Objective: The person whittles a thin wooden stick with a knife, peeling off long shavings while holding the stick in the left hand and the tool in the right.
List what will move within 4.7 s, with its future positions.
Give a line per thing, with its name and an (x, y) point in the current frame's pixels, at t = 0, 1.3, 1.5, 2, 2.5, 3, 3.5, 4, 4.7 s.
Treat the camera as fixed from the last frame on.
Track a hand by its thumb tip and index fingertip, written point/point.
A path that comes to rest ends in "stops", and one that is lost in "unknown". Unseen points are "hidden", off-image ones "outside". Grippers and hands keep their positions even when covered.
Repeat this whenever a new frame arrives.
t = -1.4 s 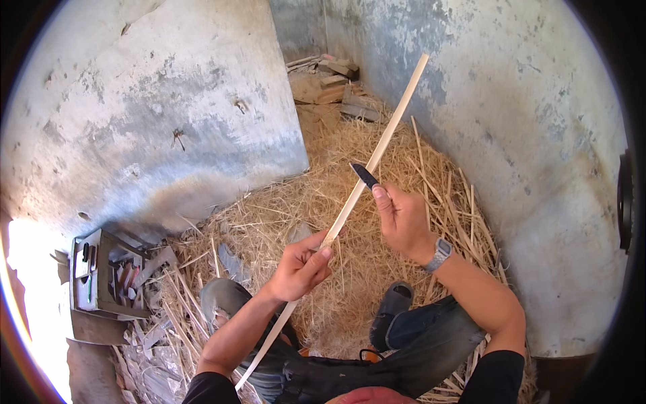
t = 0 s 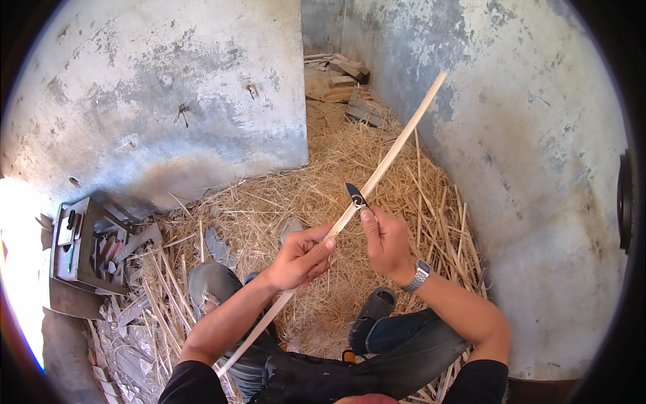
long thin wooden stick: (338, 228) (315, 224) (312, 211) (342, 222) (321, 215) (328, 222) (339, 228) stops
small knife with pink handle: (361, 204) (355, 258) (363, 257) (394, 192) (404, 222) (414, 184) (367, 194) (349, 224) (365, 203)
left hand: (334, 242)/(348, 224) (331, 237)/(333, 213) (314, 217)/(312, 197) (334, 239)/(344, 215) (323, 220)/(327, 199) (328, 228)/(336, 206) (341, 232)/(349, 211) (335, 234)/(346, 214) (343, 232)/(356, 211)
right hand: (370, 209)/(370, 221) (360, 255)/(363, 255) (361, 269)/(364, 268) (387, 209)/(392, 203) (408, 226)/(420, 230) (415, 193)/(419, 207) (372, 201)/(373, 214) (359, 220)/(360, 242) (368, 208)/(362, 213)

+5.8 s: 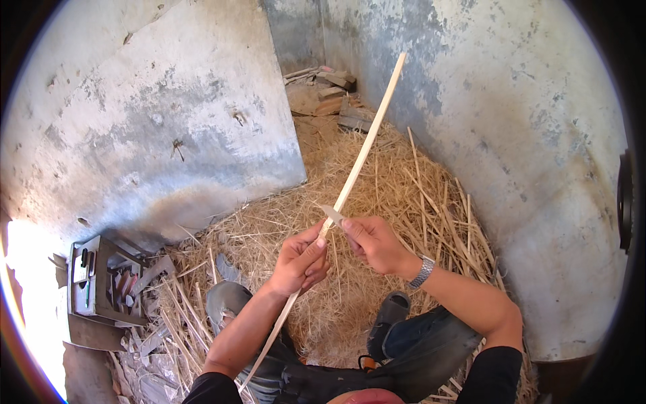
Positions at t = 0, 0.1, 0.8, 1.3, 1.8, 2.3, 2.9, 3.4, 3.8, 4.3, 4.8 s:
long thin wooden stick: (329, 223) (331, 219) (327, 231) (332, 230) (331, 228) (331, 228) (341, 233) (312, 220) (327, 229) (357, 233) (330, 238)
small knife with pink handle: (340, 220) (356, 199) (346, 217) (347, 216) (342, 216) (361, 210) (356, 222) (388, 199) (387, 202) (403, 202) (404, 198)
left hand: (322, 239)/(333, 216) (324, 241)/(333, 215) (329, 241)/(338, 217) (334, 242)/(341, 216) (335, 239)/(338, 212) (335, 240)/(334, 214) (341, 243)/(346, 222) (309, 233)/(314, 211) (316, 248)/(326, 226) (338, 262)/(347, 238) (329, 243)/(334, 226)
right hand: (346, 223)/(351, 247) (357, 208)/(360, 230) (351, 218)/(359, 242) (350, 220)/(345, 228) (350, 217)/(357, 233) (351, 213)/(363, 231) (354, 238)/(359, 241) (374, 223)/(379, 213) (368, 229)/(377, 222) (378, 217)/(376, 219) (383, 217)/(380, 205)

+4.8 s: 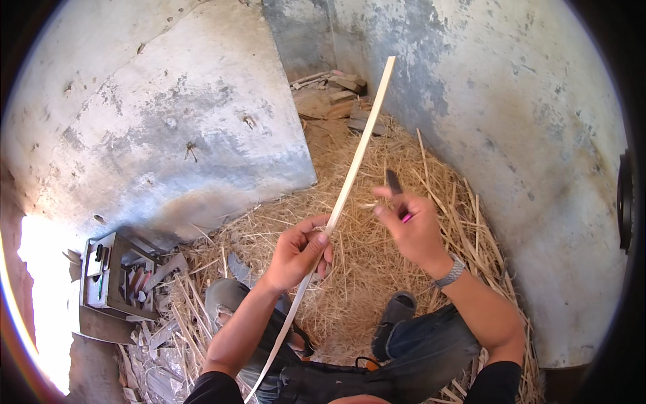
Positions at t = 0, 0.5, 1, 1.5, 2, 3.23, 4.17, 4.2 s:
long thin wooden stick: (327, 232) (318, 228) (331, 249) (328, 252) (320, 266) (319, 264) (311, 262) (312, 261)
small knife with pink handle: (398, 194) (373, 205) (384, 176) (345, 239) (358, 223) (341, 247) (352, 202) (352, 201)
left hand: (325, 237)/(332, 221) (317, 221)/(332, 205) (329, 246)/(347, 223) (326, 255)/(337, 232) (320, 269)/(328, 246) (326, 256)/(338, 243) (321, 246)/(329, 221) (322, 245)/(329, 221)
right hand: (377, 212)/(376, 201) (371, 211)/(382, 228) (376, 191)/(388, 206) (355, 228)/(362, 228) (355, 226)/(377, 237) (341, 248)/(361, 253) (346, 206)/(371, 206) (346, 205)/(372, 205)

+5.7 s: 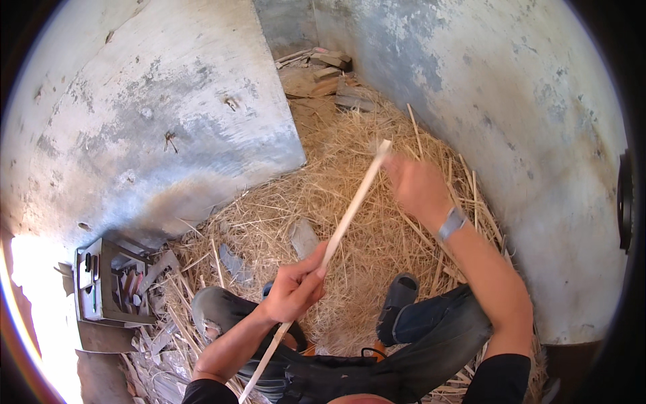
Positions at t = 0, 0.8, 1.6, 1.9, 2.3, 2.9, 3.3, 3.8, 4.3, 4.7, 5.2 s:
long thin wooden stick: (316, 277) (339, 261) (330, 269) (322, 272) (318, 276) (330, 274) (330, 275) (329, 277) (320, 271) (327, 277) (323, 276)
small knife with pink handle: (389, 160) (458, 168) (403, 174) (350, 237) (348, 237) (442, 137) (430, 143) (386, 180) (352, 218) (404, 139) (367, 200)
left hand: (322, 278)/(331, 247) (338, 267)/(350, 236) (343, 256)/(353, 229) (333, 249)/(349, 227) (326, 255)/(342, 233) (337, 266)/(352, 237) unknown
right hand: (390, 168)/(398, 172) (435, 157)/(434, 163) (394, 188)/(393, 203) (350, 241)/(372, 244) (352, 236)/(372, 244) (449, 140)/(439, 164) (436, 150)/(429, 161) (392, 185)/(397, 195) (359, 215)/(376, 227) (408, 147)/(417, 164) (377, 202)/(383, 214)

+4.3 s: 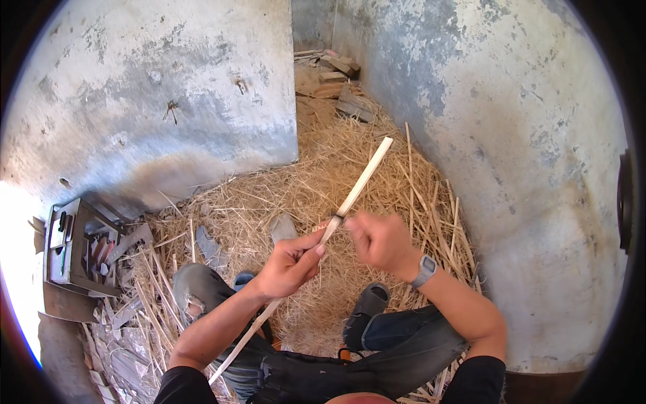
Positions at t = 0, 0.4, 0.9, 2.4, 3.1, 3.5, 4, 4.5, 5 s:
small knife with pink handle: (345, 219) (404, 155) (359, 205) (388, 174) (446, 161) (392, 180) (359, 219) (382, 174) (422, 168)
left hand: (323, 250)/(334, 226) (330, 261)/(338, 248) (324, 257)/(331, 245) (321, 262)/(328, 237) (324, 269)/(334, 241) (318, 263)/(325, 237) (315, 257)/(334, 236) (311, 260)/(323, 236) (326, 263)/(335, 235)
right hand: (353, 216)/(366, 230) (406, 163)/(410, 180) (369, 208)/(371, 221) (388, 184)/(397, 196) (445, 162)/(442, 179) (392, 187)/(398, 198) (361, 221)/(375, 227) (388, 181)/(396, 190) (428, 171)/(426, 156)

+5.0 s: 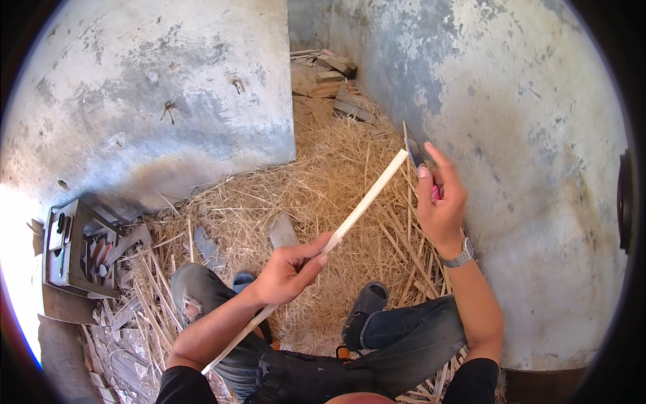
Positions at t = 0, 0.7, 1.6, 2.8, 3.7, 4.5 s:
long thin wooden stick: (312, 267) (298, 264) (297, 262) (327, 263) (325, 258) (334, 244)
small knife with pink handle: (421, 166) (372, 174) (322, 218) (418, 154) (386, 184) (419, 159)
left hand: (324, 261)/(333, 234) (319, 245)/(326, 222) (313, 234)/(332, 218) (319, 283)/(333, 255) (319, 274)/(332, 249) (317, 267)/(331, 243)
right hand: (426, 168)/(425, 153) (369, 191)/(368, 163) (336, 228)/(326, 208) (417, 161)/(423, 141) (390, 192)/(389, 170) (425, 168)/(424, 145)

